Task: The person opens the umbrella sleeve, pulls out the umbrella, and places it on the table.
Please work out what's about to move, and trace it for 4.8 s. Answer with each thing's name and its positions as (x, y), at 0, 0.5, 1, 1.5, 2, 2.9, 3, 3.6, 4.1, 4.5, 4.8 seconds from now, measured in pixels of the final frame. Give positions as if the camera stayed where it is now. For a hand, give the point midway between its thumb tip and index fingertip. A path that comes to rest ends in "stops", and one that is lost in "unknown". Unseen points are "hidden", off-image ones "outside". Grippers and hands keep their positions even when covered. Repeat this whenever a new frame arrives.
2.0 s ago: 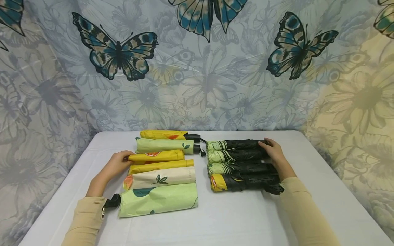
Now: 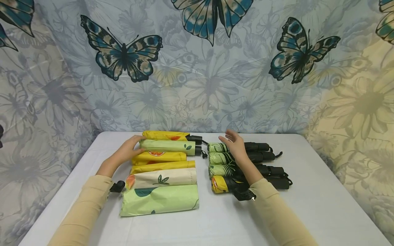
black and yellow folded umbrella: (174, 148) (174, 148) (174, 147) (173, 147) (173, 146) (171, 146) (171, 146) (172, 145) (177, 144) (181, 143) (187, 143)
right hand: (229, 134) (214, 136) (205, 142) (204, 148) (204, 150) (200, 145) (200, 145) (203, 143) (210, 140) (216, 139) (221, 137)

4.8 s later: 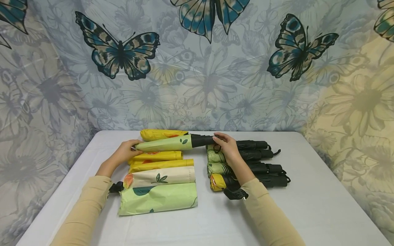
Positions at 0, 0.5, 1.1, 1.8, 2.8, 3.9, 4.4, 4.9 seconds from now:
black and yellow folded umbrella: (185, 141) (193, 141) (202, 140) (218, 136) (234, 134) (236, 136) stops
right hand: (219, 135) (227, 133) (237, 130) (253, 125) (270, 126) (272, 129) (271, 131) (269, 133)

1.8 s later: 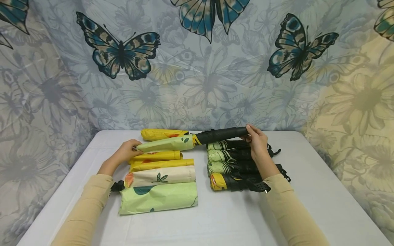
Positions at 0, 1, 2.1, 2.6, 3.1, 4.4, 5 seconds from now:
black and yellow folded umbrella: (219, 135) (234, 133) (236, 135) stops
left hand: (148, 151) (148, 151) (148, 151) (148, 151) (148, 151) (147, 135) (151, 127)
right hand: (253, 125) (270, 126) (272, 128) (271, 130) (269, 133) (252, 120) unknown

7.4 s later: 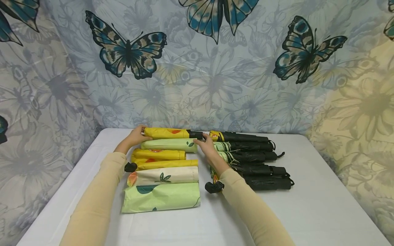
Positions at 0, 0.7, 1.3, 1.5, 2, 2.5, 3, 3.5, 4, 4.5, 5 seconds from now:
black and yellow folded umbrella: (174, 134) (174, 135) (175, 135) (176, 135) (179, 135) (186, 134) (194, 133) (208, 132) (224, 134) (232, 135) (239, 137)
left hand: (154, 132) (155, 134) (155, 135) (155, 136) (155, 137) (153, 139) stops
right hand: (204, 136) (205, 132) (205, 132) (205, 131) (208, 130) (217, 127) (227, 125) (241, 123) (258, 125) (267, 126) (275, 130)

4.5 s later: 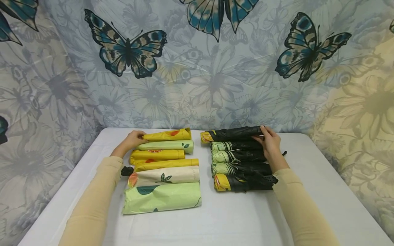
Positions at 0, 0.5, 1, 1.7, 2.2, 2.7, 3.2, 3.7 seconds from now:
black and yellow folded umbrella: (233, 134) (240, 136) (240, 136) (242, 137) (242, 137) (240, 135) (243, 135) hidden
right hand: (268, 125) (277, 129) (273, 131) (273, 131) (274, 129) (275, 129) (281, 133) unknown

